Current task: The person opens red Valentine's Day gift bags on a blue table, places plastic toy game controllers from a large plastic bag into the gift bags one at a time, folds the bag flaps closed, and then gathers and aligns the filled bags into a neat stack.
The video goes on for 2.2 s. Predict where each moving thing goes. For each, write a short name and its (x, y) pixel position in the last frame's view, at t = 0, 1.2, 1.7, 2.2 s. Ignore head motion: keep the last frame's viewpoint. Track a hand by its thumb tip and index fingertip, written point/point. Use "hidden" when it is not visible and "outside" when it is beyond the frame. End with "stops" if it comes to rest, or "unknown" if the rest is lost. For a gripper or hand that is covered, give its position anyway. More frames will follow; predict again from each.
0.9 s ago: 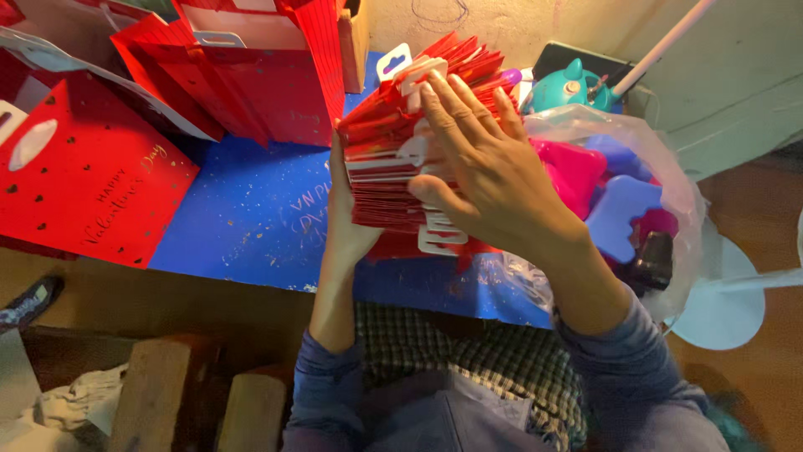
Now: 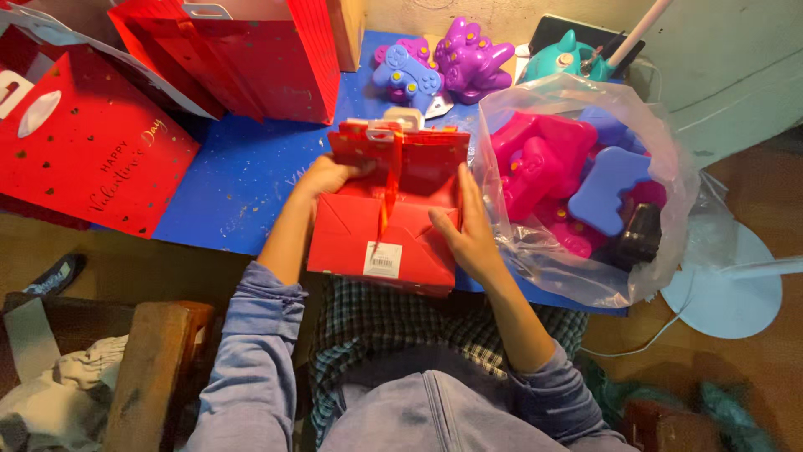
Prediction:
stack of folded red gift bags: (389, 207) (364, 204) (354, 196) (348, 185)
left hand: (387, 156)/(386, 139) (410, 236)/(393, 201) (435, 268)/(402, 195) (406, 253)/(397, 192)
right hand: (426, 210)/(462, 156) (387, 268)/(432, 228) (442, 179)/(471, 141) (427, 187)/(440, 159)

